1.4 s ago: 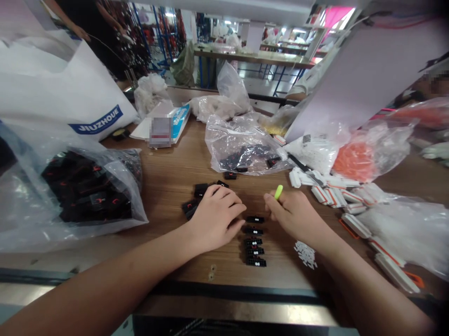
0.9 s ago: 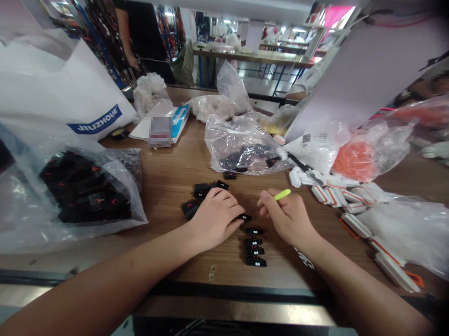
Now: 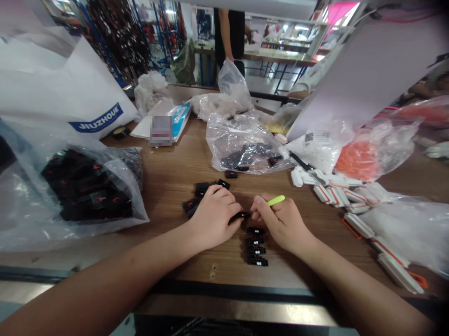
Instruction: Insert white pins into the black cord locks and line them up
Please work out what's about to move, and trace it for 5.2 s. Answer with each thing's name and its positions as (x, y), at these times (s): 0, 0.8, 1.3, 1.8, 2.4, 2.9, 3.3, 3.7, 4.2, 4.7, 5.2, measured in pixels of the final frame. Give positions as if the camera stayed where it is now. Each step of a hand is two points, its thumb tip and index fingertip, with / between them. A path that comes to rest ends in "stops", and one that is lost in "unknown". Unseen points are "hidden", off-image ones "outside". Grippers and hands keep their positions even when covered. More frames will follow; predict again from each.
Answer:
awl with neon green handle: (275, 201) (279, 203) (276, 204) (282, 194) (286, 195) (279, 200) (274, 202) (279, 204) (278, 204) (273, 206) (274, 201)
black cord lock: (255, 231) (255, 231) (255, 231) (255, 231) (245, 221) (243, 219) (243, 219) (243, 219) (243, 219) (242, 220) hidden
left hand: (243, 218)/(241, 216) (242, 218)/(241, 217) (241, 216)/(239, 215) (246, 231)/(250, 224) (246, 224)/(244, 222) (244, 221)/(241, 220) (243, 221)/(241, 220) (243, 222)/(241, 220) (244, 221)/(241, 220) (243, 222)/(241, 220) (241, 240)/(248, 230)
right hand: (255, 199)/(253, 215) (258, 200)/(252, 216) (258, 199)/(253, 213) (265, 199)/(272, 219) (262, 196)/(261, 215) (260, 199)/(256, 215) (255, 203)/(255, 219) (257, 202)/(254, 217) (256, 203)/(253, 217) (253, 205)/(252, 221) (260, 207)/(267, 228)

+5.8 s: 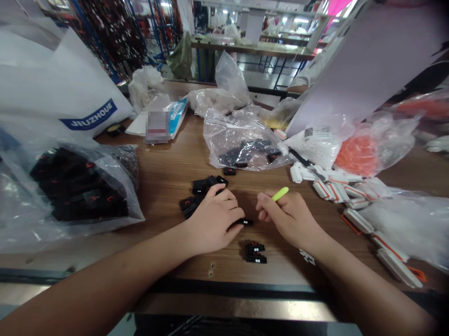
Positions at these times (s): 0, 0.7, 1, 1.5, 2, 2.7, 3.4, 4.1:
awl with neon green handle: (279, 194) (279, 199) (273, 202) (281, 201) (272, 201) (275, 202) (292, 194) (267, 205)
black cord lock: (244, 222) (242, 219) (242, 220) (243, 218) (242, 219) (242, 220) (230, 218) hidden
left hand: (243, 224)/(244, 222) (242, 221)/(240, 219) (242, 221)/(240, 220) (242, 221)/(241, 220) (241, 221)/(241, 220) (241, 222)/(240, 221) (229, 223)/(228, 219) (249, 245)/(247, 240)
right hand: (257, 197)/(258, 216) (258, 198)/(256, 217) (253, 201)/(254, 220) (257, 201)/(255, 218) (252, 202)/(252, 220) (254, 202)/(252, 218) (266, 191)/(262, 209) (254, 212)/(260, 233)

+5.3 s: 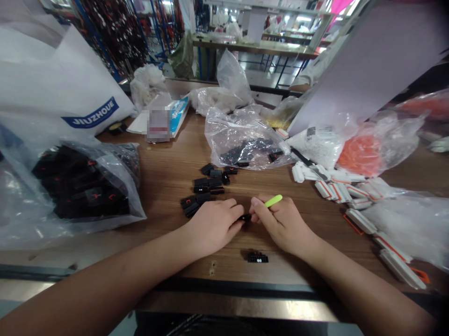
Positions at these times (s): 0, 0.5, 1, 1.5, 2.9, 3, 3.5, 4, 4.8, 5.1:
awl with neon green handle: (272, 202) (280, 202) (273, 202) (291, 196) (278, 203) (280, 203) (278, 208) (273, 205) (278, 203) (272, 208)
black cord lock: (244, 217) (243, 217) (243, 217) (230, 216) hidden hidden hidden hidden hidden hidden
black cord lock: (257, 259) (257, 259) (257, 259) (257, 259) (245, 220) stops
left hand: (241, 222)/(240, 220) (241, 222)/(240, 220) (241, 222)/(240, 220) (231, 220)/(229, 214) (239, 224)/(237, 224) stops
right hand: (255, 201)/(256, 220) (258, 201)/(255, 217) (253, 202)/(252, 218) (268, 193)/(263, 209) (256, 202)/(256, 221) (257, 202)/(257, 221) (256, 205)/(257, 222) (253, 204)/(255, 222) (256, 204)/(255, 221) (253, 206)/(254, 224)

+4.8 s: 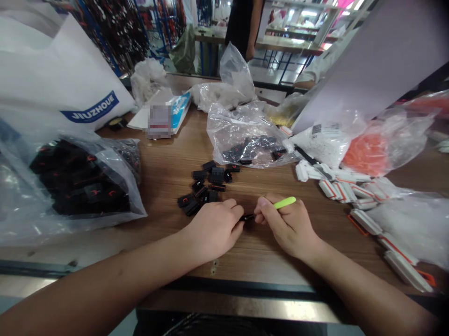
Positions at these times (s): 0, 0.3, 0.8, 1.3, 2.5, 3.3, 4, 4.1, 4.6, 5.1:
awl with neon green handle: (283, 203) (277, 207) (318, 180) (330, 222) stops
black cord lock: (246, 217) (245, 219) (231, 213) stops
black cord lock: hidden hidden hidden hidden (255, 201) (268, 236) (274, 265) (268, 261) (265, 257) (265, 257)
left hand: (241, 222)/(239, 223) (242, 223)/(240, 222) (227, 220)/(223, 217) (236, 195)/(236, 181) (242, 207)/(243, 204) (268, 260)/(281, 232) (273, 266)/(288, 268) (269, 263)/(283, 265) (265, 258)/(280, 261) (266, 259)/(280, 261)
right hand: (260, 202)/(259, 221) (257, 205)/(258, 223) (293, 181)/(292, 192) (341, 220)/(319, 208) (262, 204)/(259, 198) (270, 256)/(263, 244) (341, 249)/(332, 244) (337, 247)/(328, 243) (333, 248)/(327, 252) (329, 252)/(325, 254)

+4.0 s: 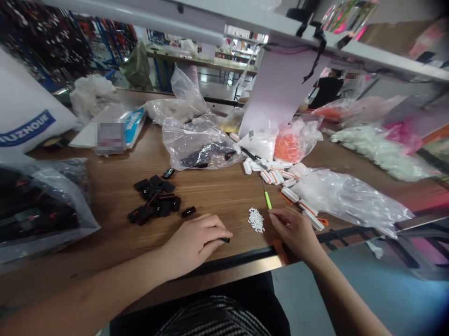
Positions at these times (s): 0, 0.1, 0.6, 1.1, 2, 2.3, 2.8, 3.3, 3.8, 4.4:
left hand: (222, 239)/(233, 237) (221, 239)/(231, 237) (218, 236)/(229, 235) (219, 237)/(229, 235) (220, 240)/(230, 237) (222, 239)/(229, 233) (223, 243)/(228, 239) (221, 242)/(229, 239) (221, 243)/(228, 240) (218, 239)/(219, 238)
right hand: (272, 216)/(268, 215) (270, 216)/(267, 215) (267, 217)/(266, 221) (266, 221)/(265, 223) (269, 223)/(270, 226) (268, 223)/(271, 226) (272, 217)/(272, 219) (269, 221)/(264, 221) (270, 219)/(268, 220) (238, 230)/(238, 234)

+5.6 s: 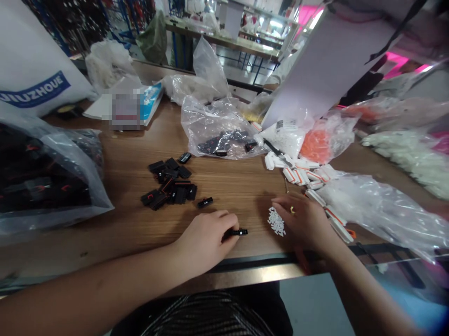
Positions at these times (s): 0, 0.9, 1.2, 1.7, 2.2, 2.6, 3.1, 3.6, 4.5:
black cord lock: (239, 232) (239, 233) (239, 233) (238, 233) (239, 233) (238, 234) (239, 235) (232, 235) (245, 223)
small white pin: (241, 232) (241, 233) (241, 233) (241, 233) (241, 233) (241, 234) (241, 235) (243, 231) (246, 224)
left hand: (234, 236)/(235, 237) (234, 236)/(235, 237) (234, 236)/(235, 237) (233, 236)/(234, 237) (233, 236)/(234, 237) (234, 236)/(234, 237) (233, 238)/(236, 238) (232, 237)/(234, 238) (232, 217)/(229, 214)
right hand: (274, 207)/(270, 208) (277, 209)/(278, 214) stops

